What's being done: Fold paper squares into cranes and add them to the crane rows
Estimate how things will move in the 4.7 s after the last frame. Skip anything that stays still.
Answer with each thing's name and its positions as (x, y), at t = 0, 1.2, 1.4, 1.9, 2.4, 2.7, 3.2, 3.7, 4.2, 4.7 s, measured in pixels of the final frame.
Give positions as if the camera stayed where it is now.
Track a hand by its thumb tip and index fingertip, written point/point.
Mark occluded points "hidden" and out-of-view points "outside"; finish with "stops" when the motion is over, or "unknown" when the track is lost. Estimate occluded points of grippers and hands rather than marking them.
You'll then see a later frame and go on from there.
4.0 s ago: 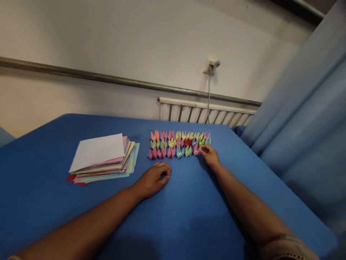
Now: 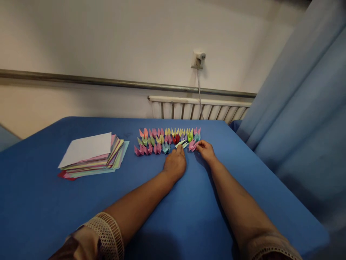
pink paper crane: (192, 147) (184, 148) (183, 148) stops
pale green paper crane: (181, 144) (173, 148) stops
pink patterned paper square with white back: (87, 149) (87, 149) (87, 149) (87, 149) (87, 149) (87, 149) (79, 153) (91, 147) (160, 180) (160, 176)
left hand: (184, 159)/(185, 148) (182, 169)/(176, 154) (181, 168)/(176, 154) (179, 168)/(176, 155) (173, 181)/(173, 167) (159, 189)/(165, 182) (110, 160)/(111, 151) (90, 155)/(95, 150) (147, 188)/(154, 189) (144, 183)/(148, 182)
right hand: (195, 145)/(195, 146) (187, 148)/(185, 148) (187, 148)/(184, 148) (186, 149)/(184, 147) (187, 150)/(187, 147) (194, 147)/(192, 146) (154, 185)/(150, 184) (151, 187)/(150, 186) (172, 158)/(164, 163) (162, 170)/(163, 173)

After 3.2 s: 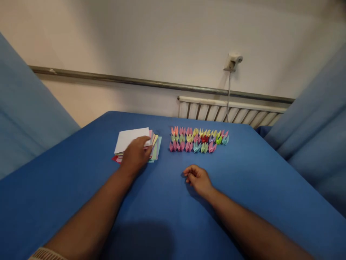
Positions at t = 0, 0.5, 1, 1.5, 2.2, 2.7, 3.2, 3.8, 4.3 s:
pink patterned paper square with white back: (130, 139) (135, 134) (199, 170) (198, 167) (184, 160) (192, 180) (197, 174) (195, 172) (191, 166)
left hand: (153, 147)/(152, 140) (136, 141)/(138, 138) (186, 176)/(192, 178) (184, 171)/(186, 171) (182, 158)/(182, 164) (184, 180)/(187, 183) (182, 175)/(189, 176) (183, 176)/(186, 175) (185, 170)/(183, 166)
right hand: (189, 175)/(185, 174) (187, 176)/(186, 175) (209, 152)/(198, 156) (198, 162)/(196, 165) (203, 160)/(199, 160) (209, 152)/(198, 152) (200, 164)/(198, 159) (203, 159)/(201, 154) (197, 174)/(194, 172)

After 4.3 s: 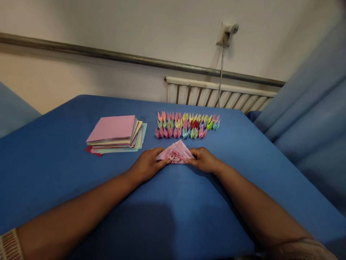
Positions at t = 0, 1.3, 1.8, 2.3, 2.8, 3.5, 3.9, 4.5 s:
pink patterned paper square with white back: (177, 155) (178, 161) (181, 166) (176, 155) (178, 156) (177, 157) (171, 157) (173, 158)
left hand: (171, 160)/(170, 155) (168, 159)/(165, 136) (170, 173)/(178, 170) (167, 161)/(166, 153) (168, 169)/(177, 152) (173, 175)/(178, 169) (169, 156)/(168, 152) (169, 156)/(171, 160)
right hand: (184, 162)/(181, 161) (191, 152)/(189, 151) (190, 159)/(189, 151) (187, 163)/(190, 159) (188, 163)/(195, 163) (183, 164)/(189, 161) (180, 161)/(185, 159) (181, 158)/(187, 166)

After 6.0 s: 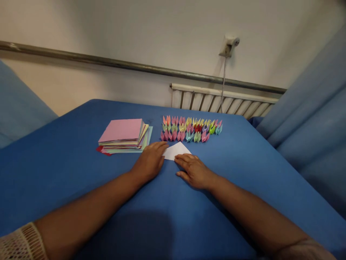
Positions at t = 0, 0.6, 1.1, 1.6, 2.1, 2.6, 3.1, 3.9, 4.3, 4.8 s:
pink patterned paper square with white back: (177, 152) (175, 153) (178, 153) (179, 153) (175, 152) (178, 152) (179, 153) (177, 156) (179, 176) (177, 170)
left hand: (167, 159)/(172, 148) (163, 176)/(157, 158) (178, 181)/(175, 159) (175, 181)/(176, 160) (166, 171)/(158, 157) (175, 180)/(173, 158) (172, 179)/(169, 158) (168, 170)/(175, 159) (165, 173)/(170, 180) (165, 171)/(174, 165)
right hand: (177, 174)/(172, 161) (177, 174)/(173, 162) (192, 171)/(188, 165) (199, 163)/(196, 163) (179, 178)/(176, 160) (185, 176)/(181, 164) (196, 157)/(198, 157) (182, 171)/(181, 171) (184, 171)/(176, 164) (182, 188)/(180, 167)

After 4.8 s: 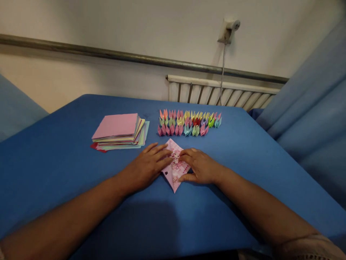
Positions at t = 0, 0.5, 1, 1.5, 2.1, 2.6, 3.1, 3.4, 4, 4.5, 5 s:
pink patterned paper square with white back: (175, 165) (172, 159) (172, 151) (175, 151) (171, 152) (173, 159) (177, 149) (174, 148) (173, 149) (174, 147) (177, 149)
left hand: (163, 166)/(172, 160) (164, 166)/(171, 162) (163, 154)/(160, 146) (170, 160)/(170, 160) (167, 151)/(165, 140) (170, 157)/(170, 162) (166, 154)/(166, 147) (162, 152)/(163, 145) (175, 187)/(168, 160) (178, 184)/(177, 157) (174, 182)/(174, 156)
right hand: (180, 183)/(178, 162) (182, 167)/(178, 161) (186, 154)/(190, 153) (183, 157)/(187, 155) (186, 155)/(184, 152) (180, 160)/(180, 159) (187, 150)/(187, 150) (180, 162)/(174, 153) (179, 167)/(174, 157) (183, 167)/(177, 158) (200, 155)/(205, 158)

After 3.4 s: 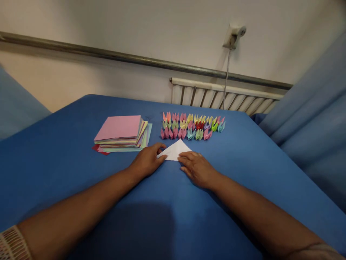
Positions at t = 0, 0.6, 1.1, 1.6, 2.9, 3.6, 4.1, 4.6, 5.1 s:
pink patterned paper square with white back: (177, 151) (176, 152) (178, 151) (180, 153) (178, 153) (177, 148) (174, 159) (181, 160) (177, 154)
left hand: (165, 155)/(166, 148) (177, 193)/(171, 163) (181, 189)/(180, 161) (177, 187)/(177, 160) (168, 164)/(172, 144) (167, 152)/(162, 150) (162, 152)/(154, 131) (168, 180)/(178, 164) (166, 153)/(166, 149)
right hand: (183, 166)/(177, 157) (182, 172)/(176, 161) (186, 171)/(180, 162) (204, 159)/(208, 163) (189, 165)/(190, 164) (190, 160)/(190, 153) (189, 161)/(188, 151) (196, 160)/(194, 146) (190, 160)/(188, 157)

